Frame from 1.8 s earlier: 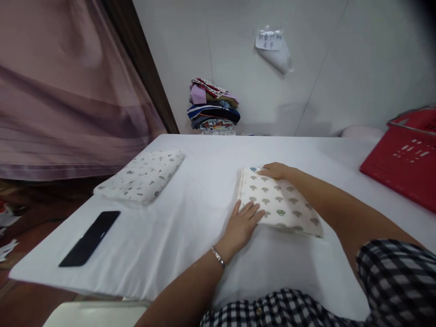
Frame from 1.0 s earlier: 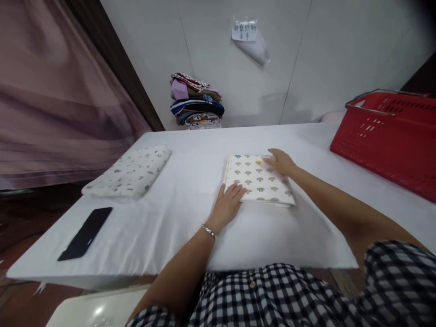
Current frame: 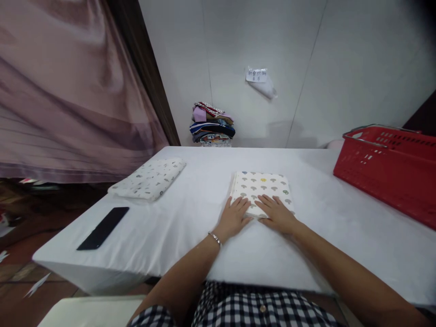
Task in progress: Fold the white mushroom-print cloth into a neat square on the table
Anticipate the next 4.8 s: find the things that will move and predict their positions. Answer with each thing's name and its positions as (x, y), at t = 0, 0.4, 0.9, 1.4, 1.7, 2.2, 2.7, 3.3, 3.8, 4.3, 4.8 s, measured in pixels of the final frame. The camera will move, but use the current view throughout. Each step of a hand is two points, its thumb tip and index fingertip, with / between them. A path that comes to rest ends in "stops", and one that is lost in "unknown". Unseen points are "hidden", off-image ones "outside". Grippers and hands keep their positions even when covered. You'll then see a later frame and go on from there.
white mushroom-print cloth: (261, 193) (261, 193) (261, 193) (261, 193) (261, 193) (262, 195) (264, 195) (264, 195) (263, 194) (262, 195) (252, 187)
left hand: (252, 218)/(251, 203) (237, 203)/(239, 198) (247, 201)/(243, 193) (246, 201)/(243, 192) (247, 201)/(244, 193) (238, 190)/(234, 188) (239, 187)/(232, 187) (238, 187)/(238, 191) (239, 185)/(241, 191) (239, 188)/(236, 192) (241, 163)/(236, 164)
right hand: (260, 219)/(254, 202) (259, 220)/(254, 202) (258, 220)/(254, 202) (270, 187)/(271, 177) (271, 189)/(274, 181) (282, 192)/(288, 184) (283, 193)/(288, 184) (284, 191)/(288, 184) (283, 191)/(286, 183) (281, 193)/(283, 184) (272, 183)/(269, 174)

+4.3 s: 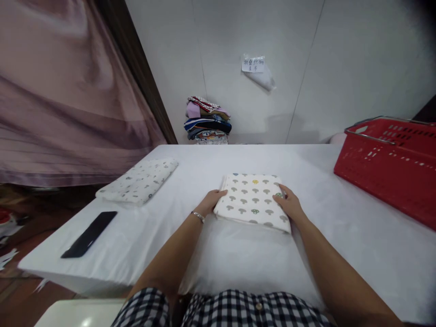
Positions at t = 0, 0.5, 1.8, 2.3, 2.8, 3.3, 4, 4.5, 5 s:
white mushroom-print cloth: (253, 199) (238, 193) (224, 195) stops
left hand: (229, 191)/(227, 194) (229, 166)/(225, 166) (245, 223)/(244, 214) (229, 227)/(231, 219) (226, 229)/(230, 223) (230, 233)/(231, 219) (240, 226)/(238, 215) (235, 224)/(237, 218) (237, 229)/(239, 223)
right hand: (275, 195)/(278, 185) (262, 188)/(260, 176) (262, 187)/(261, 185) (252, 185)/(252, 185) (253, 187)/(253, 188) (251, 185)/(251, 185) (251, 188)/(251, 185) (251, 188)/(250, 185) (252, 190)/(254, 191)

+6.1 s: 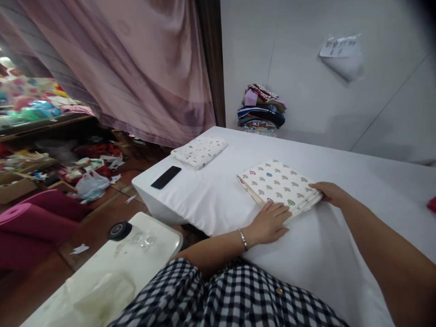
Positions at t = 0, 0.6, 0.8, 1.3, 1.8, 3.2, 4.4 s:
left hand: (287, 228)/(292, 213) (241, 181)/(240, 179) (243, 180)/(243, 177) (245, 179)/(243, 172) (244, 177)/(245, 175) (242, 175)/(244, 168) (244, 176)/(243, 167)

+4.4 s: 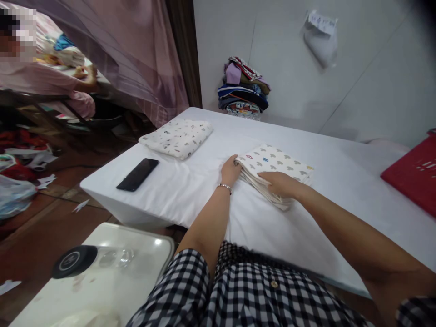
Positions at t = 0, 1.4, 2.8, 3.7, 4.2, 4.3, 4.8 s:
left hand: (239, 165)/(237, 155) (240, 163)/(236, 154) (244, 173)/(247, 173) (243, 176)/(247, 173) (245, 173)/(247, 176) (247, 173)/(248, 175) (260, 189)/(263, 186)
right hand: (270, 185)/(257, 175) (250, 176)/(248, 160) (253, 174)/(246, 158) (255, 176)/(245, 161) (257, 178)/(247, 162) (258, 177)/(250, 162) (283, 189)/(274, 186)

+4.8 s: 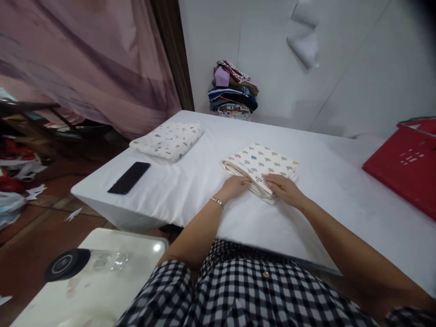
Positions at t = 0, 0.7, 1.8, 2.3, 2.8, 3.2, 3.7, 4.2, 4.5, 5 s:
left hand: (249, 185)/(252, 182) (272, 208)/(274, 198) (271, 196)/(270, 191) (267, 197)/(268, 195) (250, 189)/(251, 186) (227, 166)/(222, 157) (224, 166)/(226, 161) (246, 181)/(246, 187) (254, 187)/(255, 187) (243, 179)/(236, 172)
right hand: (269, 184)/(262, 181) (278, 198)/(272, 184) (273, 192)/(268, 185) (279, 191)/(269, 185) (274, 201)/(266, 191) (272, 200)/(264, 189) (272, 196)/(267, 187) stops

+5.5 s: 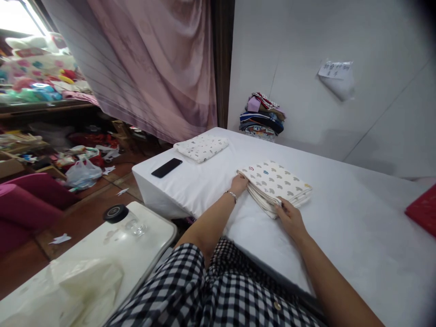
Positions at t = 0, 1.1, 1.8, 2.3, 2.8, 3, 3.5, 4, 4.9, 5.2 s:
left hand: (248, 180)/(249, 180) (266, 203)/(262, 205) (274, 207)/(267, 210) (275, 206)/(269, 209) (271, 206)/(268, 209) (271, 204)/(268, 210) (263, 195)/(261, 198) (246, 175)/(244, 176) (239, 174)/(238, 173) (238, 173)/(238, 169)

